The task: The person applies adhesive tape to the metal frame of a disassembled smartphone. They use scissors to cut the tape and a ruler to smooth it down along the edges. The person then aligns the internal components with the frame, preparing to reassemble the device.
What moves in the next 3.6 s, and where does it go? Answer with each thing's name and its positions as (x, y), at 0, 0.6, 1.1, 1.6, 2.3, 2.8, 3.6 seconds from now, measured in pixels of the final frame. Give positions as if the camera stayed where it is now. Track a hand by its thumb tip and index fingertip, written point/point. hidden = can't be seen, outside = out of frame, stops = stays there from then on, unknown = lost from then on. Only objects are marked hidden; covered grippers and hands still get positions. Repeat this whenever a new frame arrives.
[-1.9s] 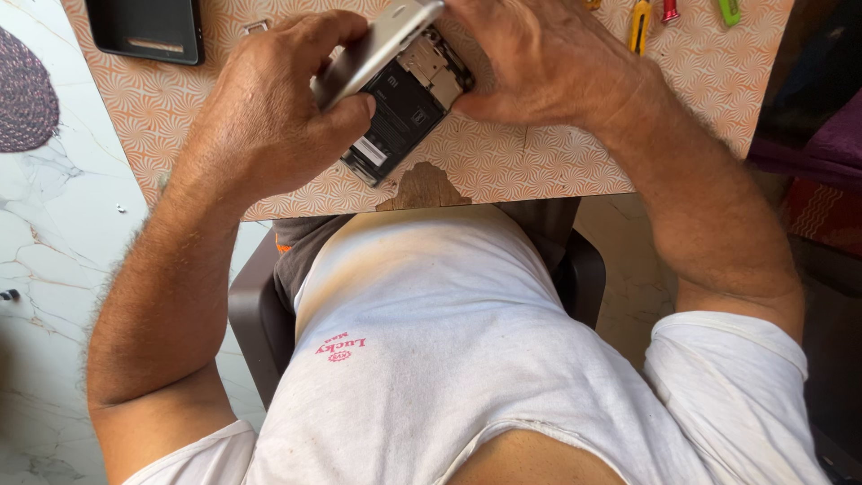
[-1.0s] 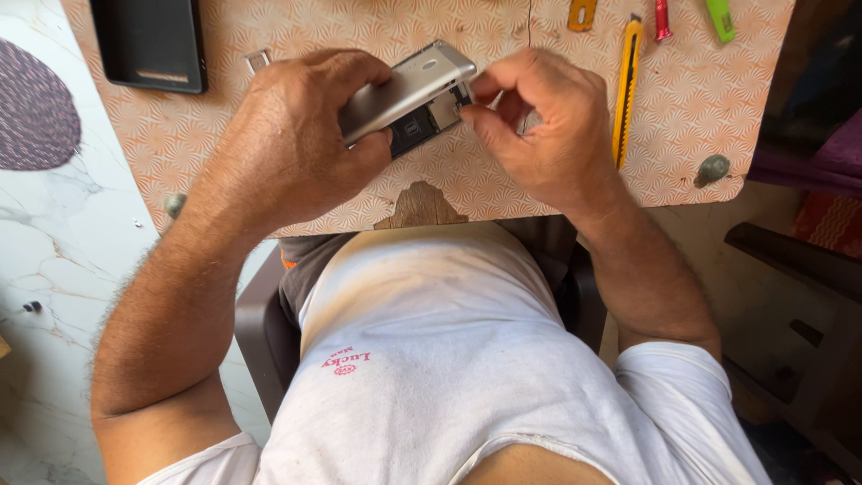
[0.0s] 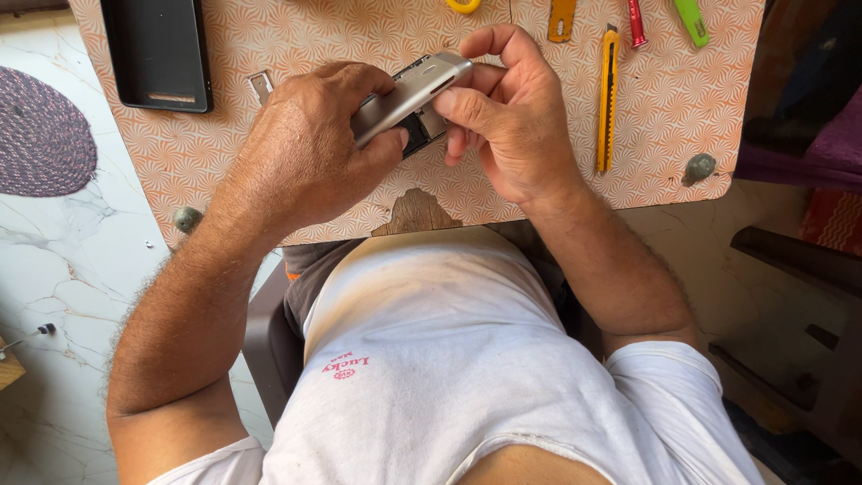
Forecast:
silver phone back cover: (407, 94) (404, 93) (396, 109) (378, 85) (375, 80) (373, 93) (379, 130)
left hand: (393, 140)/(385, 95) (392, 142)/(385, 99) (379, 121)/(371, 63) (389, 114)/(397, 105) (392, 92)/(377, 88) (403, 142)/(392, 136) (387, 184)/(362, 103)
right hand: (448, 95)/(465, 50) (458, 92)/(485, 49) (443, 72)/(451, 66) (439, 67)/(446, 57) (440, 65)/(445, 50) (464, 82)/(460, 78) (462, 133)/(457, 128)

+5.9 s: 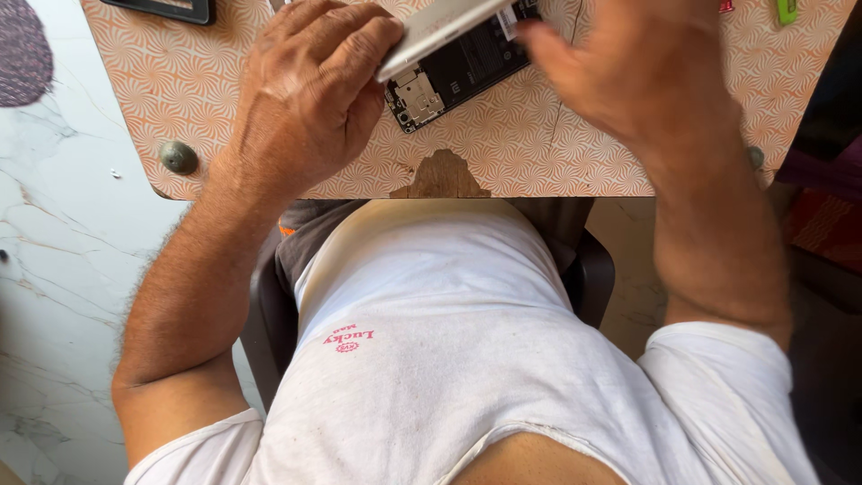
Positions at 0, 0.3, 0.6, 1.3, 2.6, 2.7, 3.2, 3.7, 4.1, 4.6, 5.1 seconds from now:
silver phone back cover: (451, 23) (410, 28) (422, 20) outside outside outside outside outside outside outside outside
opened phone body with black battery: hidden (460, 62) (461, 67) (457, 68) (465, 88) (462, 100) (458, 104) (464, 86) (467, 83) (527, 101) (587, 142)
left hand: (363, 77)/(385, 34) (354, 60)/(394, 15) (373, 45)/outside (378, 41)/outside (329, 25)/outside (314, 21)/outside (272, 20)/outside (272, 25)/outside (289, 37)/outside (289, 43)/outside (311, 65)/(302, 9)

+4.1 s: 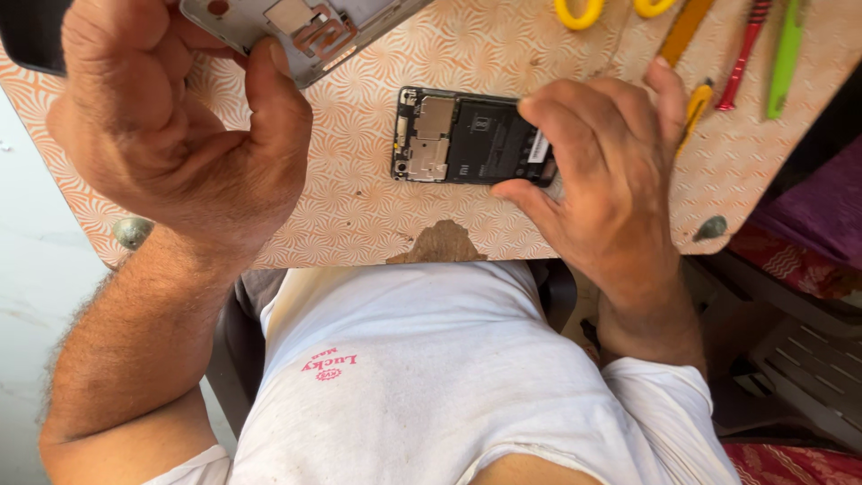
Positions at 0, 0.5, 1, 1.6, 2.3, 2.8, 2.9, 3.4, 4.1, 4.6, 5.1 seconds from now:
silver phone back cover: (334, 24) (367, 31) (425, 32) (427, 40) (491, 36) (499, 36) (500, 37) (517, 47) (513, 13) outside (522, 52)
opened phone body with black battery: (474, 139) (539, 169) (622, 251) (628, 271) (456, 153) (452, 142) stops
left hand: (266, 64)/outside (266, 71)/outside (288, 92)/(292, 43) (292, 103)/(298, 59) (353, 33)/outside (384, 28)/(386, 27) (379, 32)/(386, 33) (386, 41)/(402, 19) (392, 40)/outside (404, 48)/(405, 19) (404, 47)/(413, 24)
right hand: (485, 188)/(530, 109) (541, 218)/(564, 116) (606, 277)/(663, 195) (613, 304)/(667, 210) (483, 184)/(477, 100) (487, 95)/(504, 80) (489, 87)/(501, 77) (468, 112)/(473, 95) (451, 66)/(468, 50) (462, 53)/(484, 50) (469, 85)/(482, 88)

